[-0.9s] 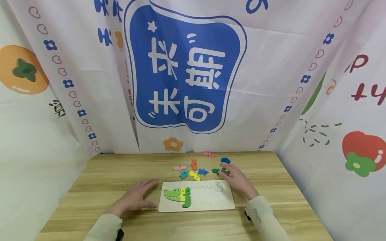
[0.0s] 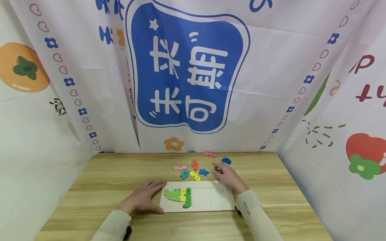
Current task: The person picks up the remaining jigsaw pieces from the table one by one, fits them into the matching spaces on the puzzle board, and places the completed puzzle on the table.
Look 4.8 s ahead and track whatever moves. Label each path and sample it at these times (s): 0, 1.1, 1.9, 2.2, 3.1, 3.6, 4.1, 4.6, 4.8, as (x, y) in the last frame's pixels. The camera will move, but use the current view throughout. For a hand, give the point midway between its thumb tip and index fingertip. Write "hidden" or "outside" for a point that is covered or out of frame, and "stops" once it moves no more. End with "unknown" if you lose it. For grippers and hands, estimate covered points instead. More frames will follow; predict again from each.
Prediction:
yellow puzzle piece: (195, 175) (195, 175) (194, 174) (194, 174) (195, 170) (196, 172) (196, 169) (198, 167) (199, 166)
right hand: (207, 166) (191, 168) (189, 175) (190, 176) (192, 170) (192, 170) (192, 165) (193, 161) (194, 161)

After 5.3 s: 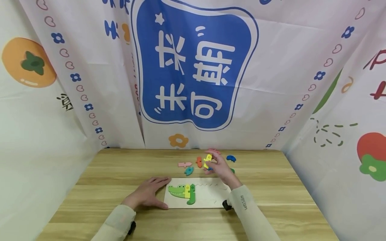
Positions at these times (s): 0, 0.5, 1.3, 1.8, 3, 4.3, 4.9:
yellow puzzle piece: (207, 161) (205, 163) (204, 163) (203, 166) (200, 187) (198, 190) (198, 190)
right hand: (200, 156) (199, 159) (198, 164) (197, 165) (194, 187) (191, 191) (191, 191)

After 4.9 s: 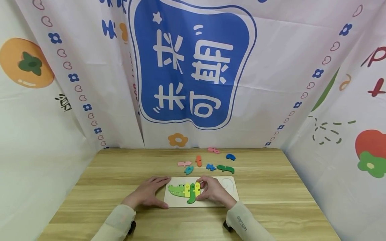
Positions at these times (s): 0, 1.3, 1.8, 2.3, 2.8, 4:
right hand: (191, 190) (191, 191) (191, 191) (191, 191) (191, 191) (195, 171)

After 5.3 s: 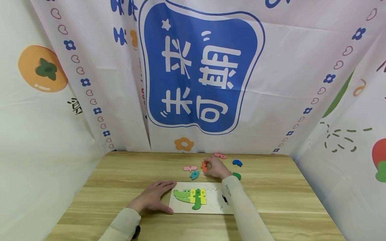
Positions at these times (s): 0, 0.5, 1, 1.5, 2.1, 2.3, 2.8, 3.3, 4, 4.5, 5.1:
orange puzzle piece: (204, 166) (205, 168) (206, 164) (206, 163) (208, 162) (209, 162) (210, 159) (210, 161) (208, 164) (208, 172) (208, 189)
right hand: (199, 167) (198, 169) (199, 164) (199, 164) (200, 163) (201, 163) (204, 156) (203, 158) (201, 162) (201, 171) (202, 186)

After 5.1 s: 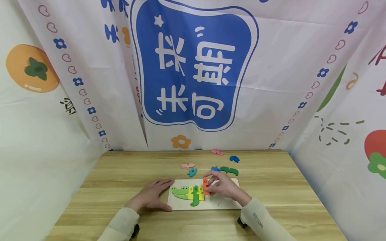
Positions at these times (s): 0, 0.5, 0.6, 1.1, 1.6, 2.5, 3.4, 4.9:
orange puzzle piece: (206, 185) (206, 192) stops

